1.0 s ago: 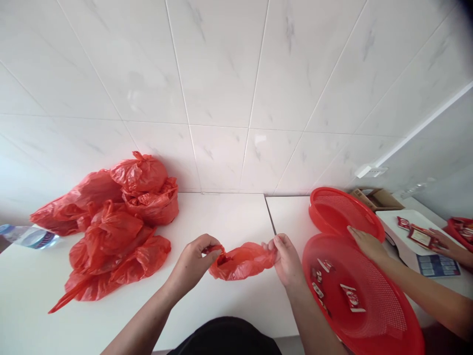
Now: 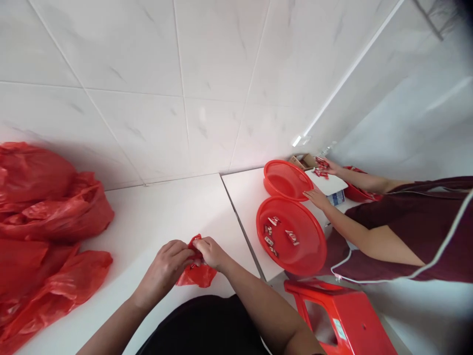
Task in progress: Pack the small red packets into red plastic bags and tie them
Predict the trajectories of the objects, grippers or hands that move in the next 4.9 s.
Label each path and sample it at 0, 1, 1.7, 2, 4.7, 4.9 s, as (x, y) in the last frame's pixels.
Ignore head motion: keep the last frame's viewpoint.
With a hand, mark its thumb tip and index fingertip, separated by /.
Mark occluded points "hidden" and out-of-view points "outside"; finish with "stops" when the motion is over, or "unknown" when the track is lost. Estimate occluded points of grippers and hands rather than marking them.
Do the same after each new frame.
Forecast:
red plastic bag: (197, 268) (192, 266) (204, 268) (162, 274) outside outside
small knotted red bag: (30, 173) (30, 173) (30, 173) (30, 173) outside outside
red bag stuffed with spare bags: (70, 212) (70, 212) (70, 212) (70, 212) (37, 216) (38, 213)
left hand: (191, 258)/(197, 260) (175, 261)/(176, 266) (184, 276)/(193, 265) (112, 298)/(129, 285) outside unknown
right hand: (192, 241)/(195, 259) (200, 243)/(193, 240) (222, 248)/(224, 244) (227, 251)/(227, 248) (45, 221)/(56, 204) (62, 212)/(74, 206)

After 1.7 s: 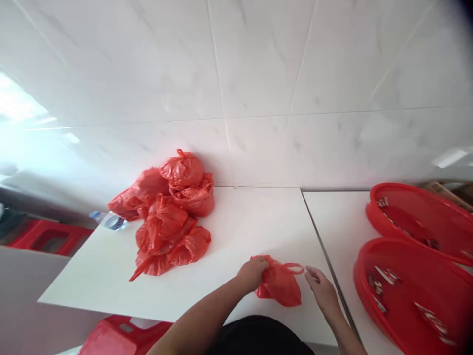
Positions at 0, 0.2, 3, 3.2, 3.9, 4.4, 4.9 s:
red plastic bag: (279, 282) (243, 267) (122, 255) stops
small knotted red bag: (183, 170) (183, 170) (134, 182) (151, 183) (198, 186) stops
red bag stuffed with spare bags: (196, 197) (196, 197) (193, 195) (194, 193) (248, 212) (253, 217) (251, 212)
left hand: (265, 280)/(273, 274) (218, 267)/(227, 263) (120, 189)/(119, 195) unknown
right hand: (306, 272)/(305, 268) (309, 278)/(308, 275) (195, 198)/(198, 189) (202, 195)/(204, 192) (266, 233)/(265, 224) (251, 249)/(249, 249) (254, 206)/(255, 202)

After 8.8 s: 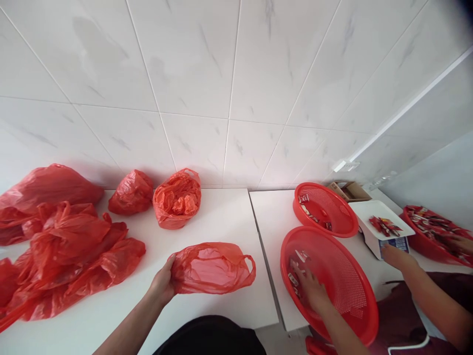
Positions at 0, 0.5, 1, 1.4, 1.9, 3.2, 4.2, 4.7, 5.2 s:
red plastic bag: (212, 268) (214, 269) (212, 266) (211, 265) (211, 265) (215, 255) (206, 293) (199, 282) (205, 283)
handful of small red packets: (297, 283) (275, 275) (242, 262) (203, 264) (203, 263) (200, 260) hidden hidden hidden
left hand: (179, 257)/(183, 258) (182, 257)/(186, 256) (183, 256)/(190, 253) (184, 253)/(190, 255) (187, 256)/(187, 257) (187, 256)/(190, 239) (205, 278)/(202, 281) (198, 272)/(203, 263) (192, 275)/(203, 267)

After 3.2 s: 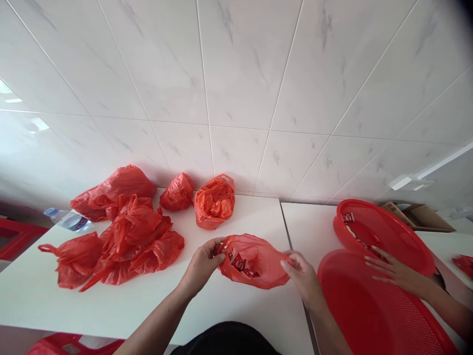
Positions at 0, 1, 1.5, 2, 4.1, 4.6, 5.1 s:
red plastic bag: (253, 261) (244, 297) (235, 285) (240, 287) (83, 243) stops
left hand: (228, 257)/(229, 241) (241, 282)/(239, 285) (233, 275)/(238, 267) (227, 276)/(236, 271) (181, 236)/(182, 227) (206, 203)/(209, 192) (197, 201)/(198, 197)
right hand: (283, 260)/(284, 265) (242, 258)/(245, 278) unknown

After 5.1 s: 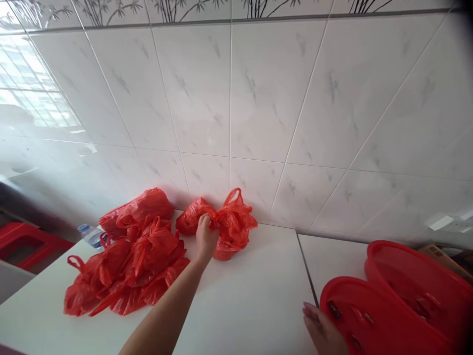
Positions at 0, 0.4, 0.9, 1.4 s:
red plastic bag: (216, 220) (266, 263) (288, 280) (264, 288)
left hand: (215, 228)/(217, 224) (232, 258)/(234, 254) (252, 260)/(250, 243) (245, 269)/(245, 271)

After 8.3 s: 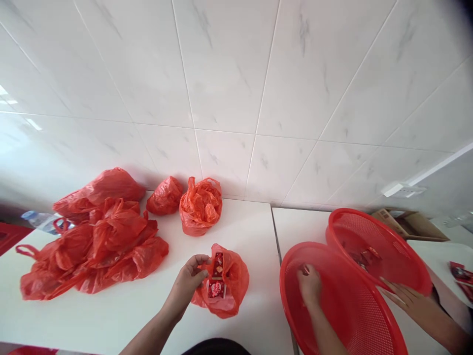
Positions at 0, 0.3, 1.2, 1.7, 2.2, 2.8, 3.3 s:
red plastic bag: (222, 282) (221, 280) (216, 280) (213, 283) (216, 281) (200, 334) (203, 322)
handful of small red packets: (217, 276) (216, 276) (213, 279) (209, 284) (196, 271) hidden hidden
few small red candy packets: hidden (260, 273) (193, 291) (188, 293) hidden hidden hidden
left hand: (208, 272)/(210, 261) (206, 273)/(209, 258) (196, 279)/(202, 261) (191, 283)/(199, 264) (177, 263)/(191, 250) (190, 307)/(214, 308) (203, 303)/(211, 286)

